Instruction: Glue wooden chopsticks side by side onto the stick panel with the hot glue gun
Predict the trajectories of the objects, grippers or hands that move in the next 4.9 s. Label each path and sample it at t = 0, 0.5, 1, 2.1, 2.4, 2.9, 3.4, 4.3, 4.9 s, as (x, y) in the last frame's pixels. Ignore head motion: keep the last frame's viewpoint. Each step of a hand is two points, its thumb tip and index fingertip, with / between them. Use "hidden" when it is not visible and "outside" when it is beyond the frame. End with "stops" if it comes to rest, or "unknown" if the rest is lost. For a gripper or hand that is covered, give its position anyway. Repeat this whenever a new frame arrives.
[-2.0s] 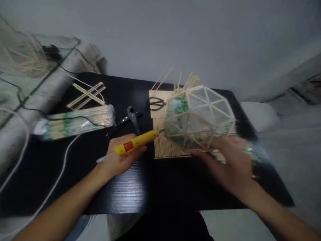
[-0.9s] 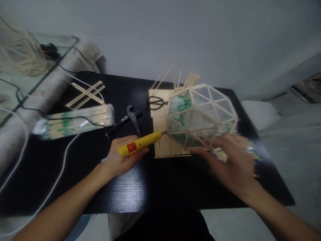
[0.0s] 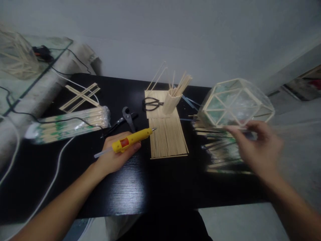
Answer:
yellow hot glue gun: (132, 139) (128, 135) (126, 132) (126, 131) (126, 130) (135, 138) (134, 134) (130, 148) (132, 148)
polyhedral chopstick frame with clear plastic: (237, 104) (236, 86) (228, 88) stops
left hand: (139, 142)/(138, 146) (137, 136)/(135, 142) (135, 135)/(135, 139) (136, 134)/(134, 140) (134, 133)/(133, 140) (140, 139)/(136, 142) (136, 137)/(135, 137) (134, 157)/(130, 156) (135, 157)/(133, 156)
right hand: (226, 125)/(236, 126) (219, 98)/(231, 102) (212, 101)/(223, 99) (154, 162)/(149, 146) (154, 161)/(148, 146) stops

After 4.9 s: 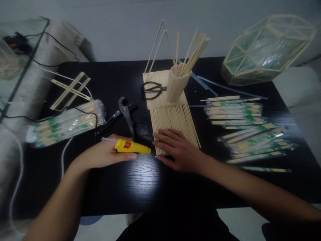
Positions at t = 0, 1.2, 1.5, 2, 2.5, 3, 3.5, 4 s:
left hand: (137, 156)/(135, 155) (142, 157)/(133, 156) (143, 155)/(133, 156) (144, 155)/(134, 156) (143, 154)/(134, 155) (142, 151)/(134, 153) (143, 156)/(130, 158) (143, 153)/(130, 155)
right hand: (159, 156)/(151, 144) (162, 150)/(152, 144) stops

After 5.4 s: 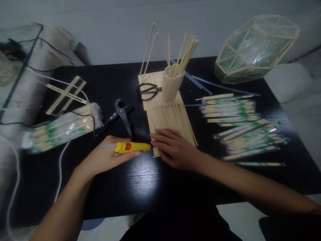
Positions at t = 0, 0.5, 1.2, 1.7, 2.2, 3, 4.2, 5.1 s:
yellow hot glue gun: (133, 147) (134, 152) (135, 153) (134, 151) (130, 150) (120, 143) (132, 135) (131, 135)
left hand: (138, 153)/(131, 156) (140, 158)/(128, 161) (141, 159)/(130, 161) (140, 158)/(131, 160) (137, 158)/(126, 160) (128, 150)/(127, 153) (145, 143)/(142, 143) (145, 143)/(143, 142)

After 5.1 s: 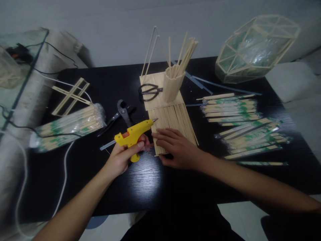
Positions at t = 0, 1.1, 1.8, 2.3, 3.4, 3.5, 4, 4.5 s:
yellow hot glue gun: (133, 134) (134, 134) (134, 134) (124, 142) (137, 148) (137, 148) (137, 149) (135, 146)
left hand: (147, 142)/(145, 141) (147, 143)/(145, 142) (146, 143)/(145, 142) (133, 153)/(138, 149) (142, 154)/(133, 159) (142, 154)/(133, 159) (142, 154)/(135, 159) (141, 151)/(133, 155)

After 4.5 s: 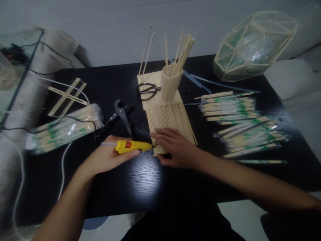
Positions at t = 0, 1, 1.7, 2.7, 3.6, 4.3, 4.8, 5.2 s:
yellow hot glue gun: (133, 146) (135, 151) (135, 148) (103, 127) (131, 133) stops
left hand: (139, 152)/(131, 156) (141, 156)/(128, 160) (140, 153)/(131, 158) (115, 134)/(120, 135) (142, 145)/(146, 139) stops
right hand: (159, 154)/(152, 148) (159, 154)/(153, 148) (158, 154)/(151, 145) (158, 154)/(149, 137) (158, 154)/(150, 141) (158, 154)/(151, 145) (159, 154)/(149, 143) (158, 154)/(149, 141)

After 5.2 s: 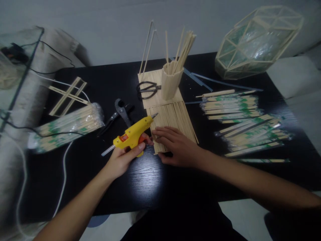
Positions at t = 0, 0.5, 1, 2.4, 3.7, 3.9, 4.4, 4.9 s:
yellow hot glue gun: (133, 133) (135, 132) (136, 133) (136, 133) (140, 133) stops

